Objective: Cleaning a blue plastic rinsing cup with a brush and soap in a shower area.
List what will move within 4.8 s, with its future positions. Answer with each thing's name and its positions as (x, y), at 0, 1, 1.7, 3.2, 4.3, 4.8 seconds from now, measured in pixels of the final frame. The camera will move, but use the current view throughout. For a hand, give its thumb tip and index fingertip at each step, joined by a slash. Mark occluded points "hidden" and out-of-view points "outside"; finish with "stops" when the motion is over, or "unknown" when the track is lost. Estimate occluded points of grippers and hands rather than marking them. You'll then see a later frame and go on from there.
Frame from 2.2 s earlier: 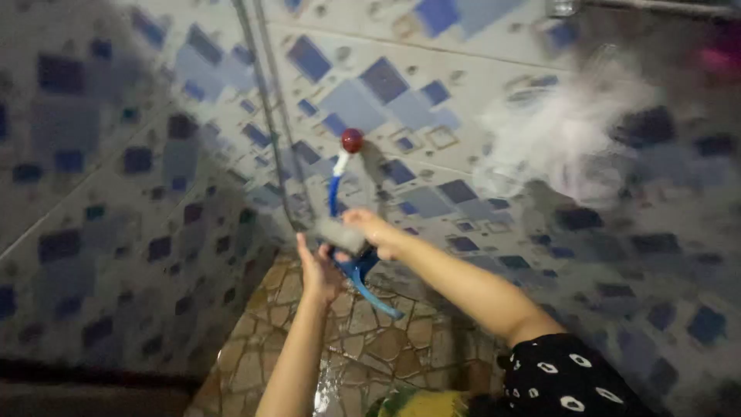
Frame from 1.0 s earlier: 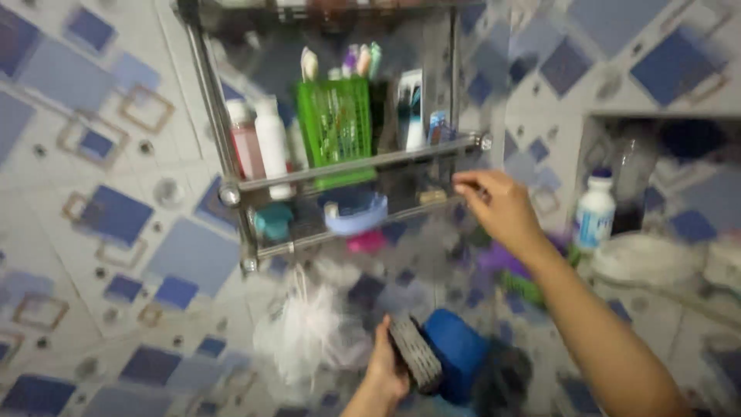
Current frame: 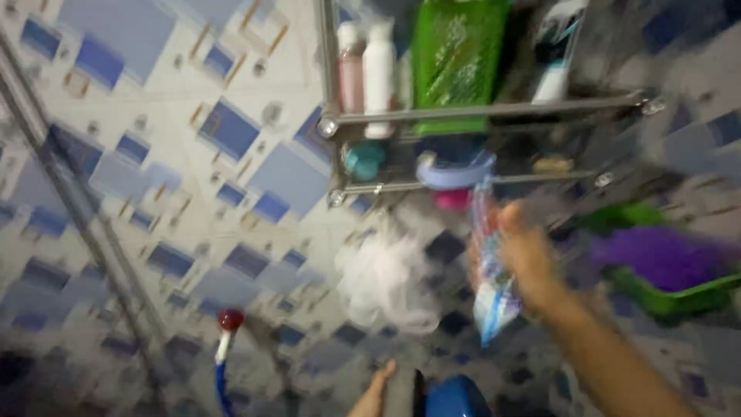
black scrub brush with white bristles: hidden outside outside outside outside (388, 411)
blue and white soap packet: (492, 264) outside outside outside (509, 269) (630, 128)
right hand: (518, 214)/(494, 231) outside outside outside (504, 278)/(500, 259) (632, 135)/(661, 110)

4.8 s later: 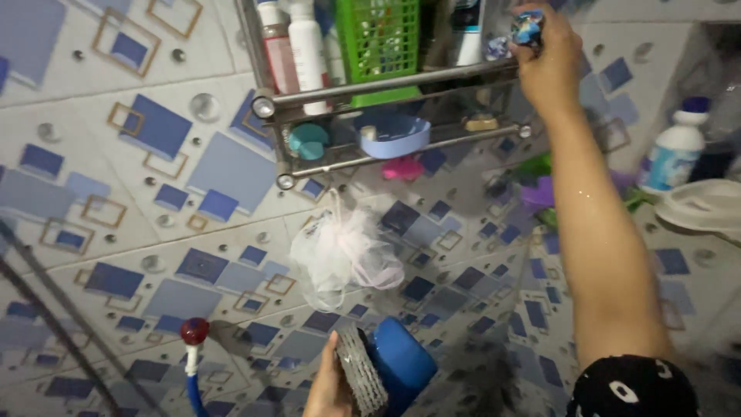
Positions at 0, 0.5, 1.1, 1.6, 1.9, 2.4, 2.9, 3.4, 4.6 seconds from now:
blue plastic rinsing cup: (399, 363) (324, 343) outside outside outside outside outside outside outside
black scrub brush with white bristles: (360, 368) (303, 374) outside outside outside outside outside outside outside
left hand: (332, 335)/(363, 336) (258, 357)/(293, 342) outside outside outside outside outside outside outside
right hand: (518, 41)/(537, 8) (379, 205)/(373, 192) outside outside outside outside outside outside outside

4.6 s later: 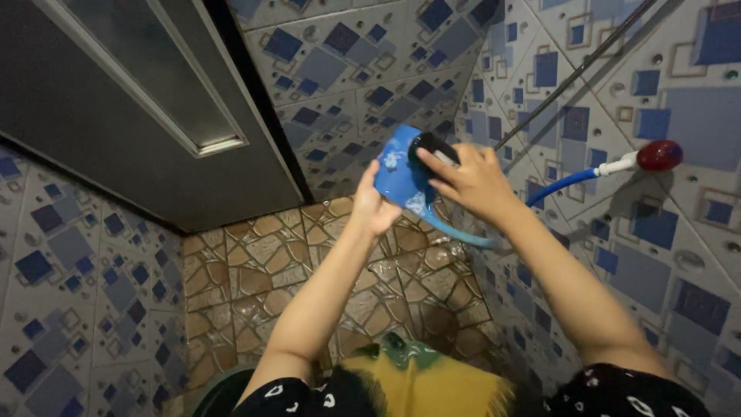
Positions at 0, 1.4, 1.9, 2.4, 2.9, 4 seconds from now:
blue plastic rinsing cup: (405, 171) (386, 190) (395, 190) (374, 192) (371, 190) (363, 184)
black scrub brush with white bristles: (434, 160) (416, 159) (429, 151) (396, 165) (411, 174) (406, 177)
left hand: (370, 159)/(398, 156) (366, 176)/(377, 173) (359, 175)/(371, 173) (354, 175)/(364, 174) (346, 178)/(358, 174) (335, 178)/(353, 172)
right hand: (430, 197)/(411, 165) (418, 168)/(418, 129) (418, 167)/(420, 128) (402, 175)/(402, 136) (401, 190)/(397, 152) (393, 194)/(392, 157)

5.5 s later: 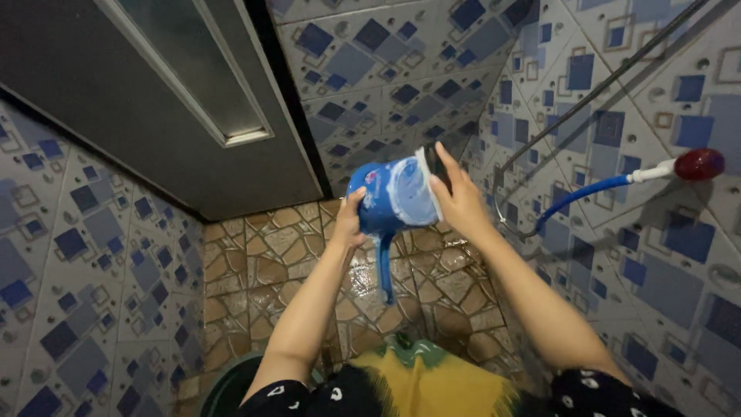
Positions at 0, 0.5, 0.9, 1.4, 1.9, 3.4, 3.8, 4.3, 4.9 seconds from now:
blue plastic rinsing cup: (393, 195) (375, 192) (372, 192) (382, 191) (399, 182) (388, 163) (403, 166) (399, 169) (380, 194)
black scrub brush with white bristles: (437, 174) (399, 178) (397, 188) (427, 171) (383, 198) (439, 153) (397, 171) (405, 163) (431, 157)
left hand: (359, 188)/(372, 181) (352, 187)/(364, 179) (345, 188)/(358, 180) (347, 187)/(360, 177) (369, 187)/(384, 185) (408, 209)/(412, 188) (405, 219)/(413, 196) (403, 219)/(409, 193) (365, 175)/(391, 164)
right hand: (424, 190)/(431, 153) (405, 187)/(412, 150) (399, 200)/(403, 163) (417, 185)/(424, 149) (378, 206)/(381, 171) (414, 176)/(420, 139) (400, 181)/(406, 143) (391, 180)/(395, 141) (419, 173)/(446, 130)

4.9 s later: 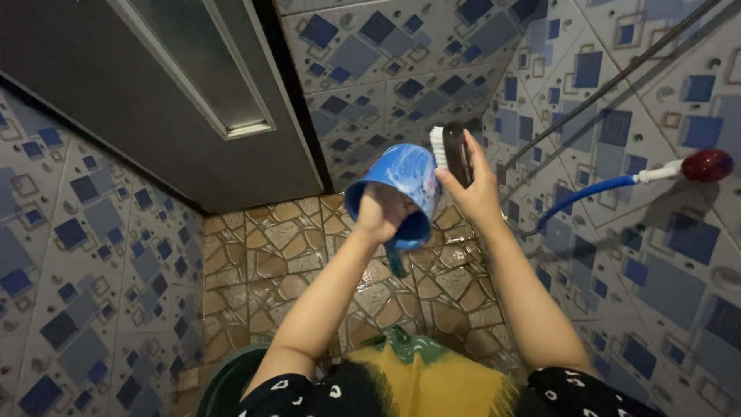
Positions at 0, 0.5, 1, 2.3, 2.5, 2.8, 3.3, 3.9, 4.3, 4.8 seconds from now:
blue plastic rinsing cup: (397, 191) (393, 171) (404, 171) (414, 163) (404, 174) (404, 180) (410, 171) (413, 159) (401, 170) (398, 172)
black scrub brush with white bristles: (452, 156) (439, 163) (414, 174) (406, 181) (458, 166) (454, 179) (466, 152) (420, 172) (438, 166) (437, 155)
left hand: (383, 171)/(409, 162) (419, 215)/(426, 191) (423, 219)/(428, 198) (419, 216)/(430, 197) (418, 217)/(426, 198) (400, 172)/(414, 168) (420, 212)/(423, 205) (419, 214)/(420, 208) (417, 209)/(413, 207) (419, 206)/(418, 202)
right hand: (438, 171)/(467, 130) (423, 186)/(447, 148) (407, 190)/(418, 155) (409, 190)/(424, 156) (450, 164)/(466, 139) (455, 170)/(467, 150) (446, 167)/(465, 136) (415, 182)/(432, 148) (427, 177)/(444, 145) (425, 166)/(444, 134)

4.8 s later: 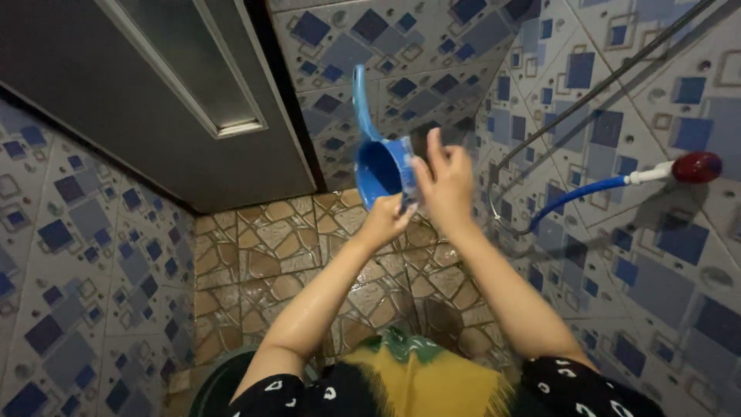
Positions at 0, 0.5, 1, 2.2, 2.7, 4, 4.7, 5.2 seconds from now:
blue plastic rinsing cup: (390, 173) (399, 169) (411, 206) (419, 216) (427, 218) (419, 217) (415, 219) (418, 224)
black scrub brush with white bristles: (427, 155) (410, 189) (422, 157) (459, 168) (468, 141) (439, 164) (431, 175) (425, 178)
left hand: (411, 206)/(410, 203) (405, 210)/(405, 206) (410, 226)/(408, 210) (406, 233)/(405, 220) (403, 243)/(411, 220) (399, 179)/(397, 185) stops
right hand: (416, 167)/(434, 134) (404, 200)/(414, 164) (415, 179)/(420, 144) (463, 160)/(467, 142) (475, 139)/(486, 119) (428, 185)/(430, 156) (426, 193)/(424, 163) (420, 192)/(417, 164)

